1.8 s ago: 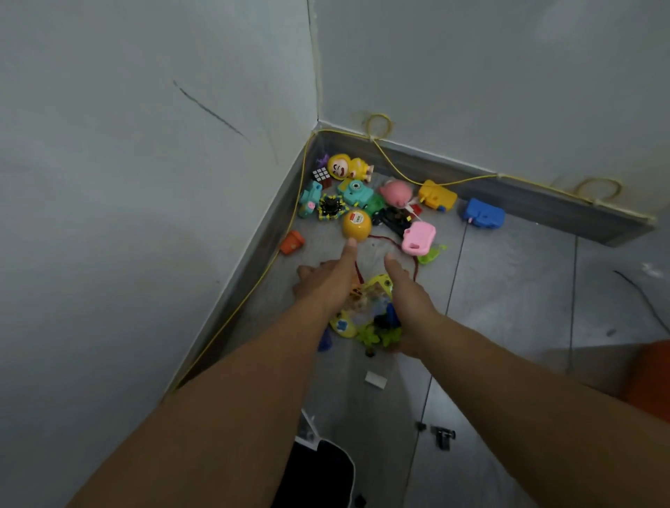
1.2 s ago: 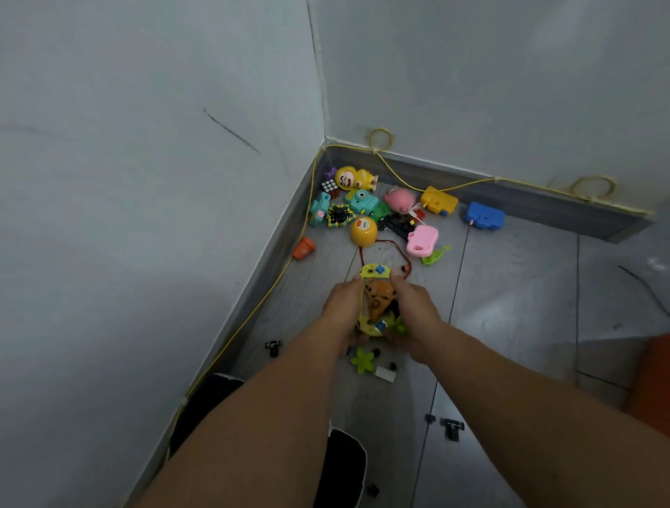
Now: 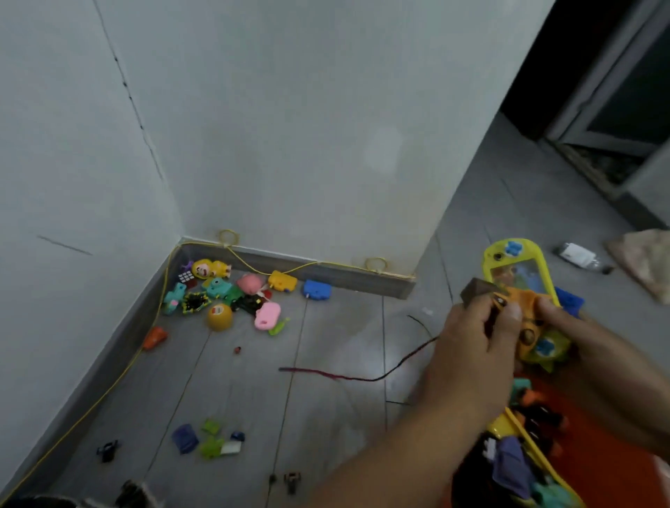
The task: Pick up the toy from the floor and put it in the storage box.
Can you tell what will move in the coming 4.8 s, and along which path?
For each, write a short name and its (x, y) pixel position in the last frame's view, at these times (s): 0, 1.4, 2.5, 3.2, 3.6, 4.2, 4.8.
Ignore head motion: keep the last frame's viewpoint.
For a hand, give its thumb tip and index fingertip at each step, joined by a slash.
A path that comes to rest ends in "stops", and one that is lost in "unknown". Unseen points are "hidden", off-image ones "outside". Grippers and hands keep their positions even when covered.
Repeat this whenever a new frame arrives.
yellow handheld game with small toys: (521, 304) (520, 403) stops
red cord: (372, 378) (447, 383) (397, 325) (320, 375) stops
round pink toy: (249, 283) (249, 283) (249, 283) (249, 283) (249, 283) (249, 283) (256, 295)
teal toy camera: (219, 288) (219, 288) (219, 288) (219, 288) (219, 288) (232, 288) (236, 300)
left hand: (519, 302)/(518, 312) (519, 357)/(517, 343) (351, 265)/(395, 279) (235, 293)/(258, 306) (209, 301)/(195, 304) (241, 320)/(228, 274) (240, 334)/(244, 299)
right hand: (537, 303)/(500, 298) (640, 376)/(588, 387) (385, 274)/(382, 286) (314, 295)/(330, 302) (287, 321)/(314, 280) (262, 325)/(278, 272) (271, 335)/(269, 292)

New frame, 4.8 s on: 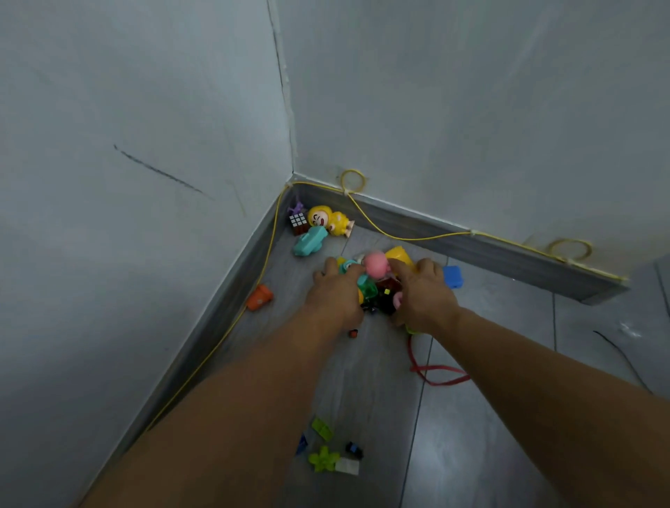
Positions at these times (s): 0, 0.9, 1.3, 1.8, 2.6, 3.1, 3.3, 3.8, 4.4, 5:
bunch of toys with yellow ball and pink camera: (382, 288) (371, 366) (499, 265) outside outside stops
blue toy camera: (451, 277) (451, 277) (451, 277) (451, 277) (451, 277) (451, 277) (451, 277) (423, 313) (410, 373) outside
small green, white and blue toy pieces: (327, 451) (327, 451) (327, 451) (327, 451) (327, 451) (327, 451) (327, 451) (350, 458) (363, 417) (313, 329)
round pink toy: (376, 264) (398, 256) stops
teal toy camera: (351, 266) (331, 265) stops
left hand: (354, 313)/(361, 266) (384, 412)/(384, 365) (547, 312)/(528, 264) outside (668, 479)/(611, 347) (338, 414)/(306, 312) (315, 479)/(347, 362) (339, 487)/(382, 424) (371, 424)/(365, 406) (322, 329)/(314, 325)
right hand: (391, 321)/(392, 262) (377, 397)/(370, 356) (622, 343)/(606, 254) outside outside (431, 398)/(438, 299) (451, 403)/(458, 321) (418, 380)/(424, 295) (400, 401)/(404, 351) outside/(370, 492)

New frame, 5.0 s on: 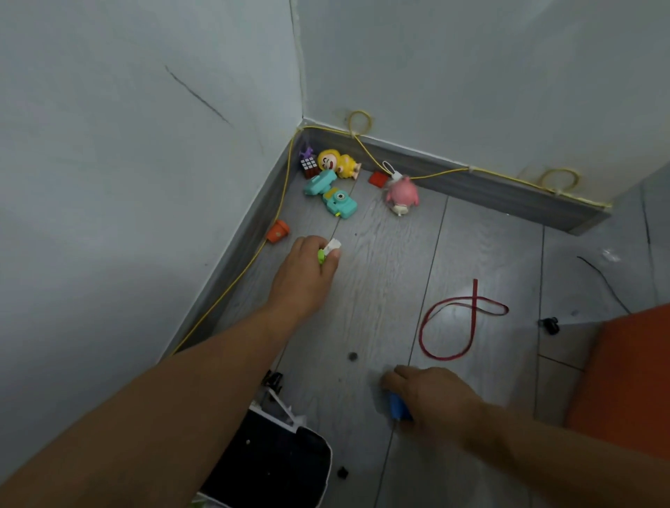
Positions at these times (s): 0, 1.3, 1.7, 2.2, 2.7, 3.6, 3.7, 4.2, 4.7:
blue toy camera: (398, 404) (263, 393) (270, 397) (455, 249) outside outside outside outside hidden
small green, white and blue toy pieces: (328, 251) (258, 236) (263, 235) (342, 207) outside hidden hidden hidden hidden
left hand: (335, 248)/(328, 248) (264, 221)/(271, 239) (271, 220)/(279, 238) (354, 187)/(355, 213) outside outside outside (543, 180)/(574, 236) (316, 192)/(309, 205)
right hand: (395, 416)/(377, 379) (264, 401)/(256, 372) (274, 402)/(269, 369) (427, 277)/(430, 260) outside outside outside outside/(661, 197) (402, 219)/(423, 193)

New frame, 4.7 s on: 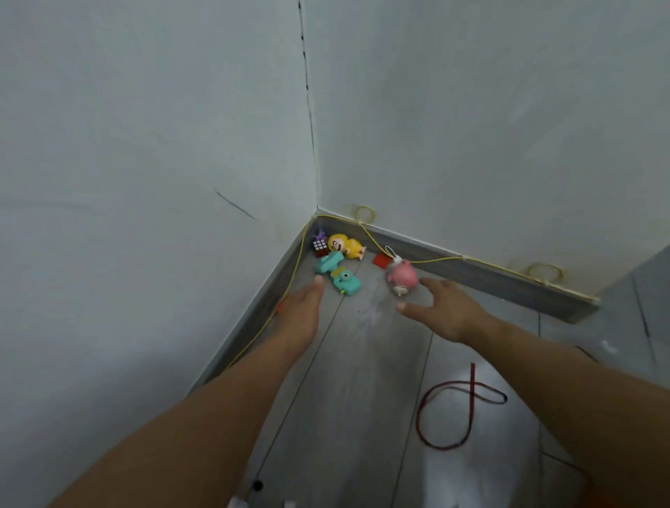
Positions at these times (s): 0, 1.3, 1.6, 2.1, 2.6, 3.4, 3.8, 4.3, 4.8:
round pink toy: (402, 277) (397, 277) (399, 278) (399, 278) (401, 287) (359, 278) hidden hidden hidden
yellow doll with mini cube and small toys: (341, 247) (341, 247) (343, 247) (367, 261) (357, 305) (359, 325) (361, 323) (358, 320) (380, 372)
teal toy camera: (345, 281) (345, 281) (345, 281) (345, 281) (347, 353) (350, 369) (349, 370) (349, 370) (366, 432)
small red square piece: (382, 260) (382, 260) (382, 260) (382, 260) (382, 260) hidden hidden (353, 284) hidden
small purple toy: (319, 236) (319, 236) (319, 236) (319, 236) (319, 236) (319, 236) (319, 238) (347, 263) (408, 362)
left hand: (321, 277)/(316, 285) (332, 301)/(344, 273) (357, 273)/(342, 233) (378, 299)/(376, 249) (372, 322)/(369, 295) (371, 331)/(369, 312) (370, 329)/(368, 312) (368, 331)/(367, 311) (394, 406)/(388, 361)
right hand: (396, 304)/(418, 280) (361, 327)/(385, 278) (362, 329)/(385, 276) (362, 331)/(385, 276) (387, 301)/(393, 293) (350, 278)/(359, 263) (329, 270)/(315, 240) (355, 292)/(349, 282) (405, 397)/(403, 371)

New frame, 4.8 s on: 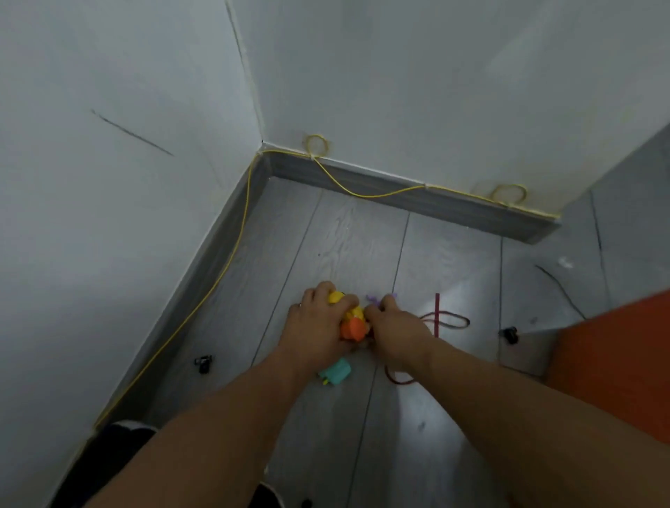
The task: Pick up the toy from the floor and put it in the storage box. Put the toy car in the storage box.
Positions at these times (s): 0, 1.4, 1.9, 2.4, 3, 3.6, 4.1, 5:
yellow doll with mini cube and small toys: (348, 314) hidden hidden outside hidden hidden hidden hidden
teal toy camera: (336, 371) (336, 371) (336, 371) hidden hidden hidden hidden (308, 423)
white toy police car: (157, 477) (157, 477) (157, 477) (157, 477) (157, 477) outside (186, 507) (189, 498)

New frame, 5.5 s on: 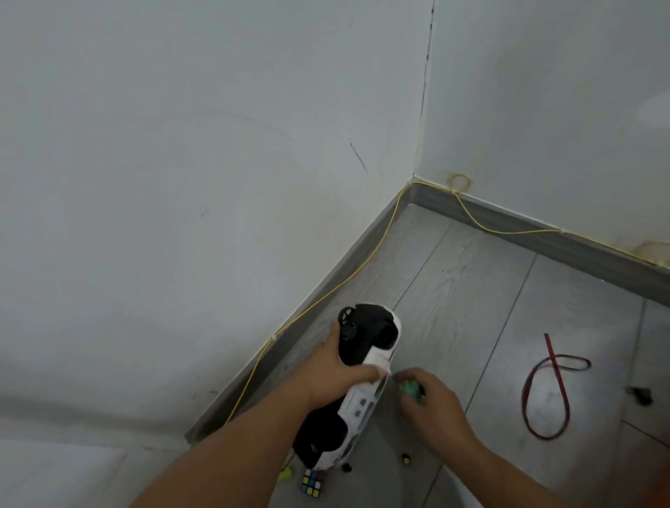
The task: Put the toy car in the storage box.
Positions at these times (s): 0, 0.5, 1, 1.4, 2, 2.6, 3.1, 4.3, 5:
teal toy camera: (412, 390) (584, 272) outside outside outside hidden hidden hidden hidden
white toy police car: (349, 385) (500, 288) outside outside outside hidden hidden hidden hidden
small flat pink toy: (246, 455) (246, 455) (246, 455) (246, 455) (246, 455) (246, 455) (292, 469) (358, 368) (345, 351)
small puzzle cube: (312, 483) (312, 483) (312, 483) (312, 483) (312, 483) (312, 483) (312, 483) (401, 365) (371, 410)
left hand: (385, 370)/(357, 321) (483, 217)/(515, 248) outside outside (635, 267)/(657, 295) (314, 404)/(296, 382) (282, 499)/(285, 437) (375, 376)/(358, 346) (354, 357)/(353, 353)
right hand: (400, 391)/(391, 377) (594, 212)/(565, 241) outside outside outside (398, 461)/(416, 455) (339, 506)/(355, 434) (386, 385)/(389, 375) (374, 412)/(367, 396)

